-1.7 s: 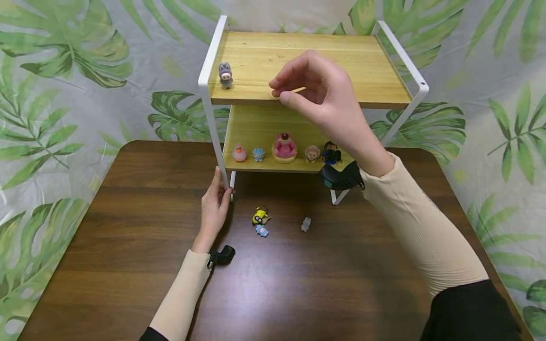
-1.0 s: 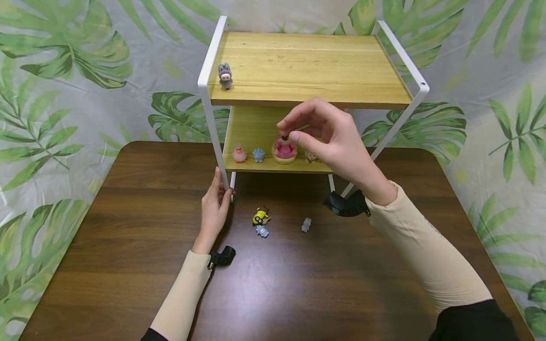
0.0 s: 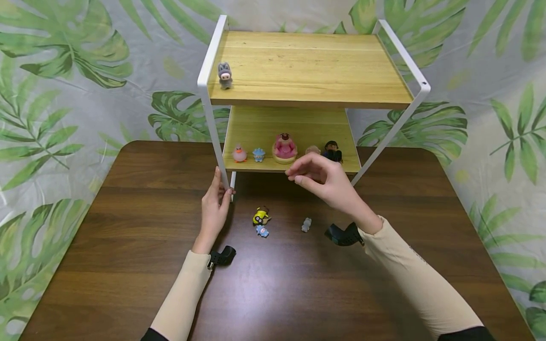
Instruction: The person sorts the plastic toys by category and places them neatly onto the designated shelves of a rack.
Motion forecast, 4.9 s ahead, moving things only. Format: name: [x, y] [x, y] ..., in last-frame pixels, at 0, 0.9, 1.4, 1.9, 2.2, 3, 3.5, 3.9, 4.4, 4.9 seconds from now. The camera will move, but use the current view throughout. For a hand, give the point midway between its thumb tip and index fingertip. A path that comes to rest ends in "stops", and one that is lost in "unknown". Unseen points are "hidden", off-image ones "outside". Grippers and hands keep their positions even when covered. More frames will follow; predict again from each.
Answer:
small gray bunny figurine: [306, 224] [306, 224] [306, 224] [305, 225] [305, 225] [305, 225] [304, 224] [305, 221] [305, 217] [305, 212]
right hand: [297, 175] [302, 198] [306, 210] [308, 218] [309, 221] [308, 224] [307, 220] [306, 217] [306, 212] [306, 207]

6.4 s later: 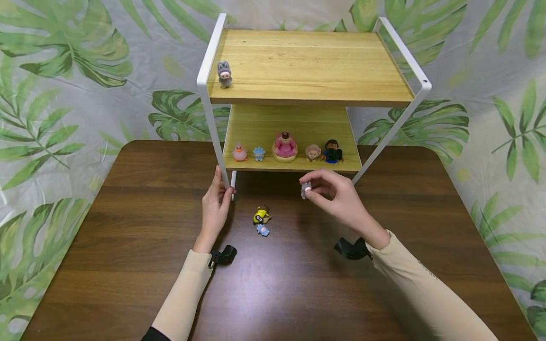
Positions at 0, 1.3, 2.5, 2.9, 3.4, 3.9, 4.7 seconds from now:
small gray bunny figurine: [305, 190] [306, 164] [302, 132] [297, 121] [290, 107] [281, 90] [269, 73]
right hand: [307, 188] [308, 163] [304, 131] [299, 119] [291, 104] [281, 89] [268, 70]

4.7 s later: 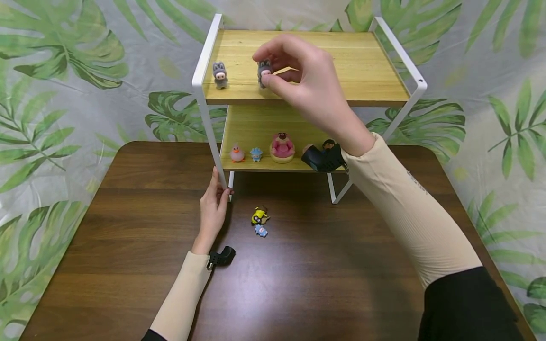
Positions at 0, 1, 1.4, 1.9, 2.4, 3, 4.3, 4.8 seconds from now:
right hand: [263, 70] [258, 71] [263, 69] [280, 68] [296, 75] [304, 94] [293, 159] [288, 175]

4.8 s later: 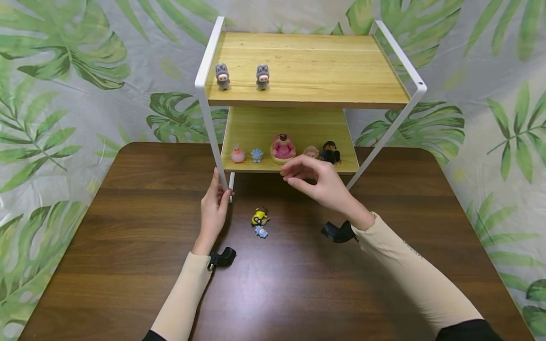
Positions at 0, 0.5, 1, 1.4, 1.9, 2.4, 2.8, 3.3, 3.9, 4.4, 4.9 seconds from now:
yellow minion figurine: [259, 218] [259, 218] [259, 218] [259, 218] [259, 218] [259, 218] [260, 219] [260, 219] [264, 219] [270, 212] [275, 207]
right hand: [289, 176] [280, 188] [274, 198] [270, 204] [266, 209] [262, 213] [266, 214] [262, 216] [266, 215] [273, 209] [275, 205]

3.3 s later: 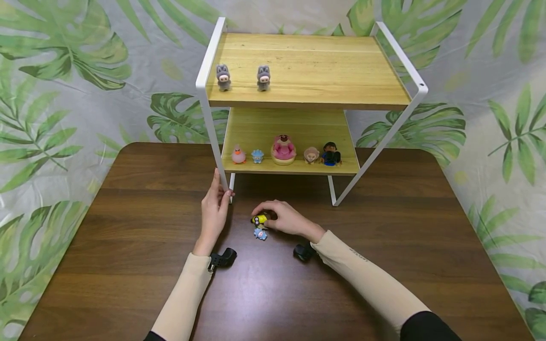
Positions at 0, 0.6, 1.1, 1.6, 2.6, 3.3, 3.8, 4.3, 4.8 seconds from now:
yellow minion figurine: [260, 220] [265, 220] [271, 213] [276, 208] [279, 198] [286, 187] [291, 177] [296, 165] [302, 152]
right hand: [262, 217] [267, 216] [273, 210] [276, 206] [279, 196] [287, 182] [294, 172] [299, 161] [305, 148]

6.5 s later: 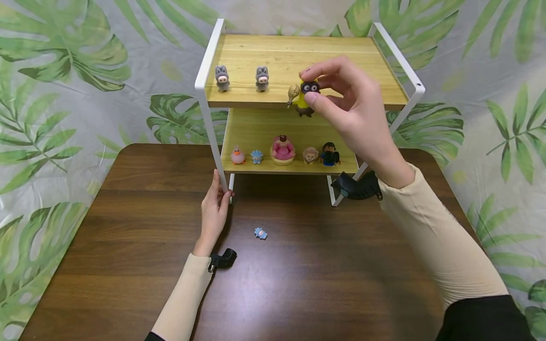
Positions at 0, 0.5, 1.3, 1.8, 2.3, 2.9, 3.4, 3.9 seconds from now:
yellow minion figurine: [306, 98] [305, 79] [299, 74] stops
right hand: [310, 90] [307, 71] [301, 67] [301, 68] [308, 65] [327, 77] [324, 106] [308, 136]

